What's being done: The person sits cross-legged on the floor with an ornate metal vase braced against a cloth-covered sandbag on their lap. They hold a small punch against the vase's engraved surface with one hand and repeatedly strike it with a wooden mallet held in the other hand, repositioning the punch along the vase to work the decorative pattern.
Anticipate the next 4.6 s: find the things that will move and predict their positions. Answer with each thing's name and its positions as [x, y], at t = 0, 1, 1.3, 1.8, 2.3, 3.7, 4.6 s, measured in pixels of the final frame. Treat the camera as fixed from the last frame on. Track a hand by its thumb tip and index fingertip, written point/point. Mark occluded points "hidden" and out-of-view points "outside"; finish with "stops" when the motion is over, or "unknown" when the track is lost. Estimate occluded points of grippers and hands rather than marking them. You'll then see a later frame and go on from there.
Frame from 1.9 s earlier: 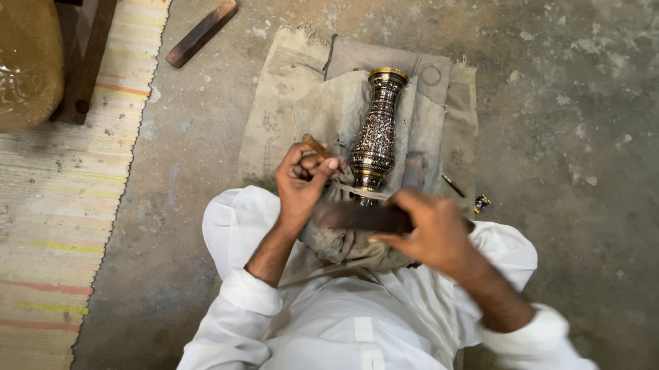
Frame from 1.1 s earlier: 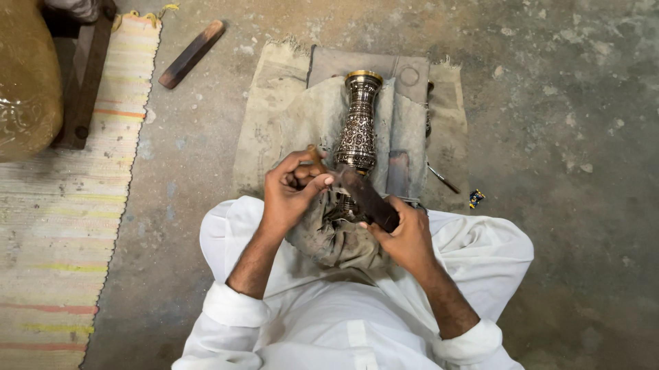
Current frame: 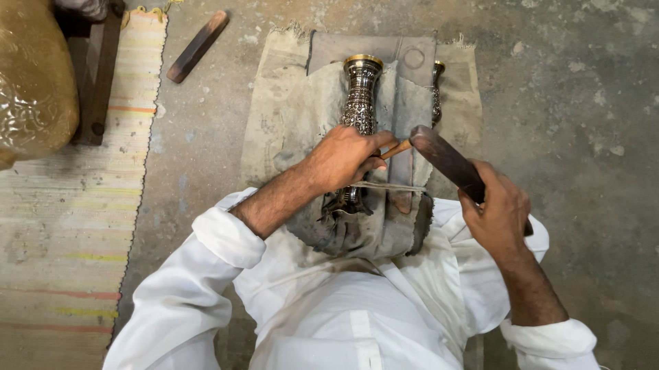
dark wooden mallet stick: [470, 180] [472, 181] [477, 183] [478, 162] [479, 150] [470, 156] [460, 117]
small wooden-handled punch: [391, 152] [391, 153] [389, 152] [374, 151] [374, 151] [356, 151] [354, 150]
left hand: [386, 166]/[392, 142] [384, 165]/[392, 143] [383, 166]/[390, 142] [372, 166]/[374, 143] [373, 166]/[376, 142] [352, 167]/[354, 142] [350, 164]/[352, 139]
right hand: [460, 185]/[472, 161] [466, 189]/[474, 172] [470, 192]/[474, 170] [460, 162]/[476, 151] [465, 160]/[481, 150] [451, 163]/[461, 146] [454, 132]/[453, 119]

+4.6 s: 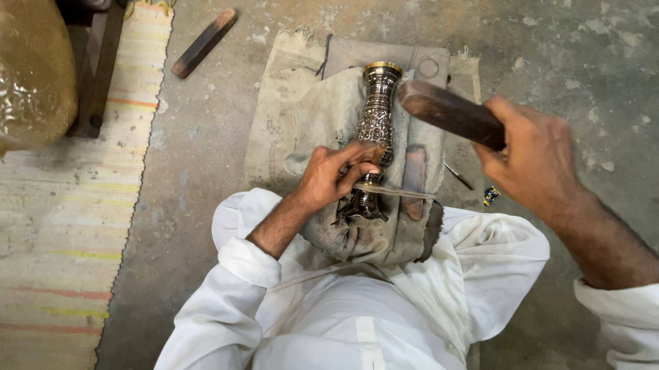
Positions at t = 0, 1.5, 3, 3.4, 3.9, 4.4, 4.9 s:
dark wooden mallet stick: [486, 126] [379, 223] [480, 189] [486, 186] [499, 187] [492, 192] [495, 169]
small wooden-handled punch: [376, 154] [321, 164] [399, 163] [401, 163] [401, 165] [387, 161] [382, 162]
left hand: [370, 168]/[375, 143] [331, 172]/[324, 159] [396, 176]/[398, 155] [396, 177]/[398, 156] [396, 178]/[400, 158] [383, 176]/[391, 152] [381, 176]/[384, 151]
right hand: [479, 140]/[479, 128] [380, 229]/[384, 210] [474, 196]/[483, 169] [475, 196]/[486, 175] [483, 201]/[492, 179] [475, 198]/[485, 179] [482, 169]/[487, 151]

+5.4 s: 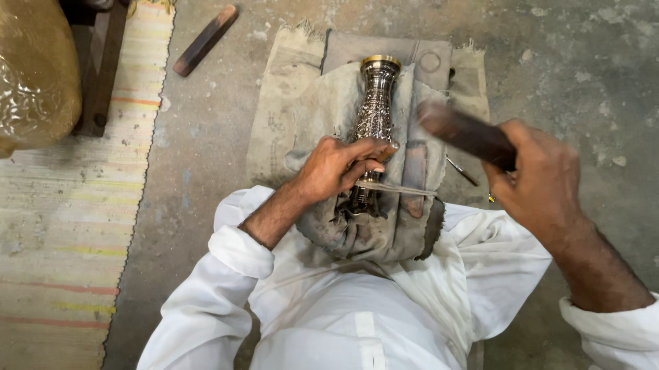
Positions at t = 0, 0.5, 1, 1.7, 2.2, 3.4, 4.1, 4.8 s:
dark wooden mallet stick: [494, 147] [508, 155] [517, 155] [389, 207] [460, 195] [494, 175] [506, 181] [505, 154]
small wooden-handled punch: [383, 154] [382, 157] [379, 154] [321, 160] [395, 154] [400, 154] [391, 151] [385, 150]
left hand: [381, 170]/[386, 145] [379, 169]/[385, 145] [370, 163]/[381, 142] [333, 172]/[327, 155] [392, 168]/[400, 141] [395, 169]/[401, 146] [386, 166]/[395, 140] [376, 165]/[384, 140]
right hand: [487, 157]/[494, 143] [494, 164]/[498, 145] [503, 163]/[505, 142] [380, 218]/[396, 202] [448, 205]/[443, 191] [481, 181]/[494, 161] [492, 190]/[492, 160] [494, 162]/[496, 142]

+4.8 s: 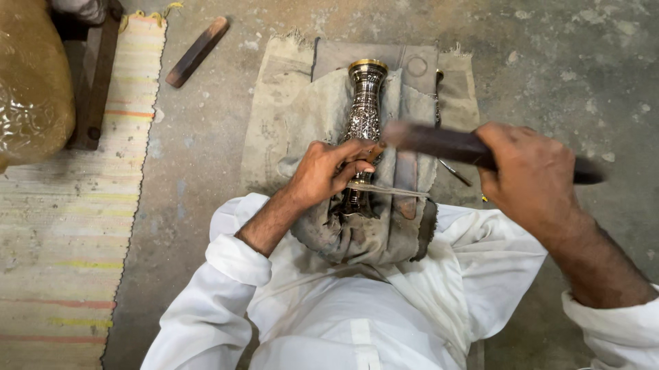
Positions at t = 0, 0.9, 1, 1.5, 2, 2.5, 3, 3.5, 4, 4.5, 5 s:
dark wooden mallet stick: [491, 153] [498, 154] [485, 149] [494, 156] [382, 209] [435, 193] [487, 169] [489, 162] [486, 174] [488, 173] [460, 180]
small wooden-handled punch: [375, 153] [371, 156] [373, 154] [355, 148] [313, 155] [365, 144] [387, 153] [389, 152] [387, 154] [384, 153] [330, 148]
left hand: [367, 168]/[374, 144] [357, 166]/[370, 143] [358, 166]/[370, 146] [356, 155]/[358, 132] [321, 166]/[315, 150] [370, 162]/[376, 133] [382, 167]/[386, 144] [384, 167]/[387, 145] [383, 167]/[388, 144] [377, 166]/[388, 143] [332, 154]/[332, 137]
right hand: [481, 161]/[481, 142] [484, 156]/[484, 141] [472, 157]/[475, 138] [476, 166]/[478, 146] [375, 222]/[384, 204] [406, 207]/[413, 198] [463, 186]/[480, 161] [473, 173]/[484, 151] [474, 176]/[485, 157] [480, 176]/[488, 154] [436, 201]/[444, 184]

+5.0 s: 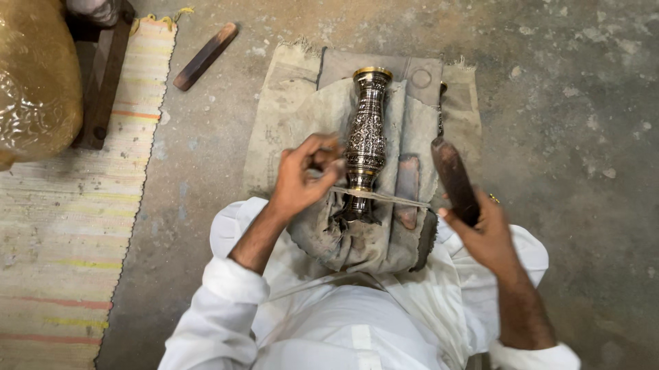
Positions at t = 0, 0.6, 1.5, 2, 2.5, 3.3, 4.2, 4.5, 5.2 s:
dark wooden mallet stick: [461, 193] [408, 189] [412, 225] [410, 227] [412, 227] [457, 189] [468, 177] [469, 171] [469, 168]
small wooden-handled punch: [335, 157] [338, 167] [326, 197] [317, 179] [349, 167] [384, 175] [379, 178] [377, 177] [373, 178]
thin grey cord strap: [384, 197] [373, 192] [368, 182] [365, 181] [393, 197] stops
left hand: [336, 163]/[337, 147] [347, 188]/[345, 178] [352, 211]/[343, 199] [326, 188]/[330, 175] [357, 187]/[356, 168] [380, 196]/[379, 171] [375, 198]/[375, 173] stops
right hand: [438, 212]/[446, 196] [395, 203]/[404, 200] [394, 223]/[397, 221] [390, 225]/[395, 225] [391, 225]/[394, 225] [448, 204]/[451, 184] [458, 189]/[462, 171] [459, 187]/[467, 170] [458, 182]/[462, 162]

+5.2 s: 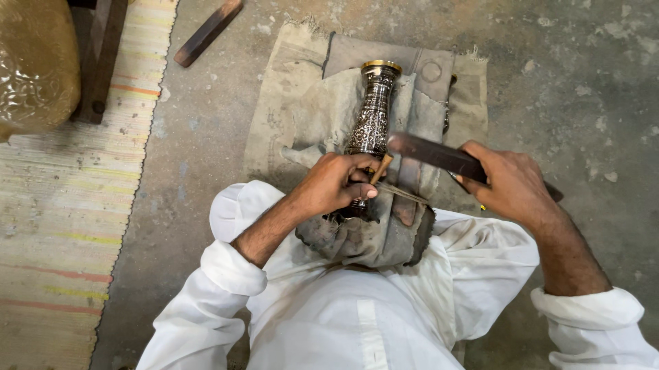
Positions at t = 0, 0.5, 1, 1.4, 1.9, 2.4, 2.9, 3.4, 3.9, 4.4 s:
dark wooden mallet stick: [474, 168] [470, 159] [472, 144] [464, 158] [461, 148] [455, 134] [455, 170] [477, 157] [485, 159] [483, 160]
small wooden-handled punch: [379, 172] [376, 172] [371, 172] [368, 171] [362, 172] [358, 170] [367, 172] stops
left hand: [376, 193]/[382, 167] [373, 193]/[379, 167] [369, 193]/[377, 169] [366, 192]/[372, 167] [360, 190]/[368, 167] [356, 188]/[366, 168] [365, 188]/[369, 161] stops
right hand: [461, 180]/[467, 161] [459, 174]/[466, 157] [457, 166]/[468, 149] [456, 167]/[454, 147] [454, 162]/[450, 136] [455, 156]/[446, 142] [436, 189]/[447, 172] [466, 169]/[463, 147] [473, 169]/[472, 149] [475, 165]/[473, 150]

